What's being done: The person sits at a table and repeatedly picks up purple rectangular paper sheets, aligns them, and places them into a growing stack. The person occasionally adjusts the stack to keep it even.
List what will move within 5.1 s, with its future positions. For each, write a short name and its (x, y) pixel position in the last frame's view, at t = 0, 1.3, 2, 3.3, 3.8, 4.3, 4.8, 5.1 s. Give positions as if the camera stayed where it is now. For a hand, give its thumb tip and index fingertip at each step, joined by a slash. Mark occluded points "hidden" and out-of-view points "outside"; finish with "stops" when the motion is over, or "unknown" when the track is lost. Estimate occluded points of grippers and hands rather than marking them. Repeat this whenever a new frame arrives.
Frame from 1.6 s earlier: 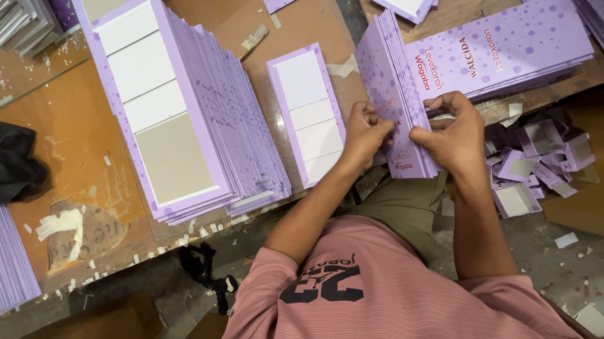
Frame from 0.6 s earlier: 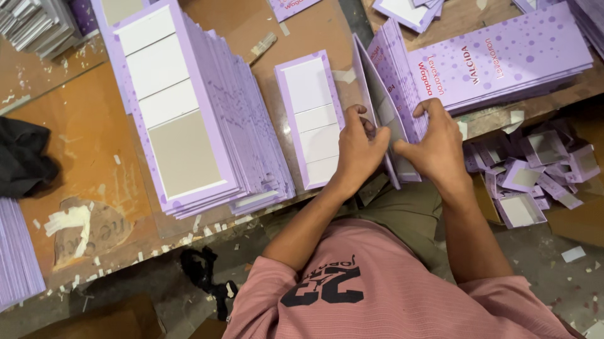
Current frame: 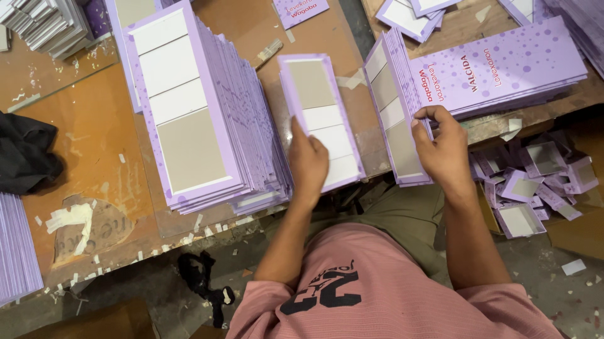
bundle of purple printed sheets: (401, 105) (406, 109) (412, 109) (396, 119) (396, 119) (400, 109) (407, 108) (409, 105)
purple sheet with two grey panels: (392, 108) (395, 107) (379, 120) (348, 106) (316, 123) stops
purple sheet, half grey, half white: hidden hidden hidden hidden (381, 114) (393, 110) (383, 115) (372, 126)
left hand: (311, 138)/(292, 114) (392, 129)/(412, 108) (389, 141)/(405, 116) (313, 160)/(293, 141) (335, 147)/(325, 130) (409, 108)/(390, 93) (391, 108)/(366, 90) (372, 121)/(352, 94)
right hand: (415, 122)/(419, 115) (417, 126)/(422, 116) (417, 128)/(422, 119) (350, 141)/(362, 113) (371, 146)/(380, 128) (422, 130)/(425, 121) (422, 127)/(427, 120) (416, 134)/(429, 113)

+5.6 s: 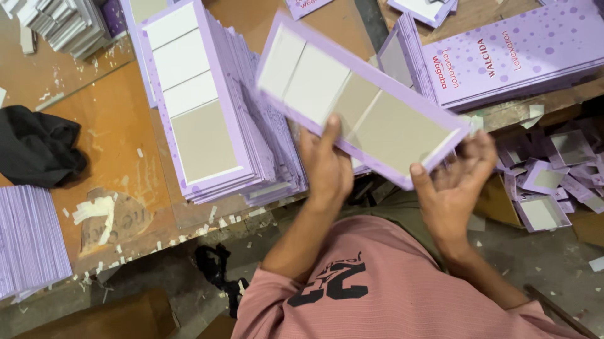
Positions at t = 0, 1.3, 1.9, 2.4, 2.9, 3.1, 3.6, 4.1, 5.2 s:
bundle of purple printed sheets: (410, 64) (414, 99) (417, 91) (420, 92) (424, 86) (424, 86) (419, 92) (424, 95) (436, 104)
purple sheet, half grey, half white: (359, 102) (326, 110) (326, 110) (326, 110) (326, 110) hidden hidden hidden hidden
purple sheet with white panels: (396, 61) (401, 106) (404, 94) (385, 104) (363, 85) (328, 94) (316, 114) stops
purple sheet with narrow grey panel: hidden hidden hidden hidden hidden (413, 93) (410, 96) (413, 99) (410, 109)
left hand: (336, 122)/(323, 102) (400, 108)/(378, 86) (421, 101)/(393, 79) (397, 94)/(373, 71) (355, 98)/(321, 83) (323, 104)/(296, 92) (421, 105)/(400, 80) (430, 101)/(404, 81) (420, 63)/(399, 33)
right hand: (424, 160)/(462, 133) (434, 128)/(435, 115) (430, 124)/(432, 111) (430, 138)/(445, 119) (414, 134)/(416, 119) (377, 130)/(377, 113) (441, 124)/(449, 109) (445, 128)/(449, 118) (456, 135)/(456, 125)

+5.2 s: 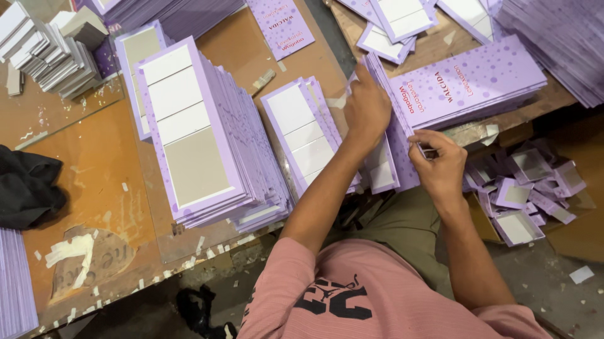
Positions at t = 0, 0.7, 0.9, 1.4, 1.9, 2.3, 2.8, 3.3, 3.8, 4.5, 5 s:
bundle of purple printed sheets: (396, 121) (399, 113) (381, 123) (381, 123) (381, 123) (381, 123) (381, 123) (381, 123) (381, 123) (381, 123) (388, 129)
small stack of purple-bordered sheets: (310, 139) (310, 139) (310, 139) (299, 141) (308, 148) (324, 177) (334, 179) (333, 131) (343, 149) (316, 142) (315, 139)
purple sheet with narrow grey panel: (376, 127) (358, 108) (342, 111) (306, 137) (314, 142) (328, 172) (337, 174) (341, 143) (347, 169) (316, 140) (315, 138)
purple sheet with pale panels: hidden hidden hidden (369, 126) (369, 126) (369, 126) (369, 126) (369, 126) (369, 126) (369, 126) (382, 133)
left hand: (377, 87)/(356, 66) (379, 78)/(336, 41) (322, 99)/(279, 87) (299, 134)/(261, 131) (299, 133)/(274, 142) (313, 161)/(282, 166) (317, 171)/(290, 167) (319, 167)/(298, 142) (336, 170)/(301, 151) (310, 144)/(286, 151) (386, 113)/(361, 95)
right hand: (414, 143)/(413, 135) (391, 146)/(398, 123) (370, 141)/(373, 118) (317, 145)/(331, 130) (314, 142)/(333, 145) (331, 177)/(348, 172) (351, 206)/(352, 208) (341, 174)/(349, 144) (334, 173)/(336, 158) (312, 153)/(330, 136) (404, 138)/(427, 119)

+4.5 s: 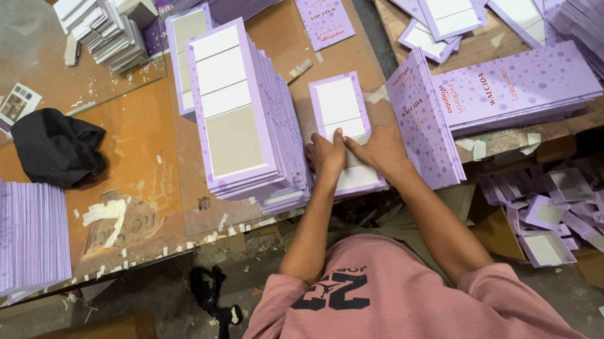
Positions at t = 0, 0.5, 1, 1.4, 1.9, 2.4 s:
bundle of purple printed sheets: (427, 119) (424, 123) (412, 121) (418, 116) (406, 115) (417, 114)
purple sheet with pale panels: (419, 121) (420, 125) (406, 122) (411, 118) (402, 115) (388, 126)
left hand: (343, 132)/(318, 137) (424, 108)/(400, 89) (423, 107)/(409, 94) (425, 104)/(410, 96) (412, 109)/(391, 93) (392, 135)/(381, 114)
right hand: (346, 140)/(364, 127) (441, 132)/(466, 116) (425, 143)/(445, 125) (424, 144)/(441, 124) (410, 139)/(411, 129) (423, 141)/(424, 131)

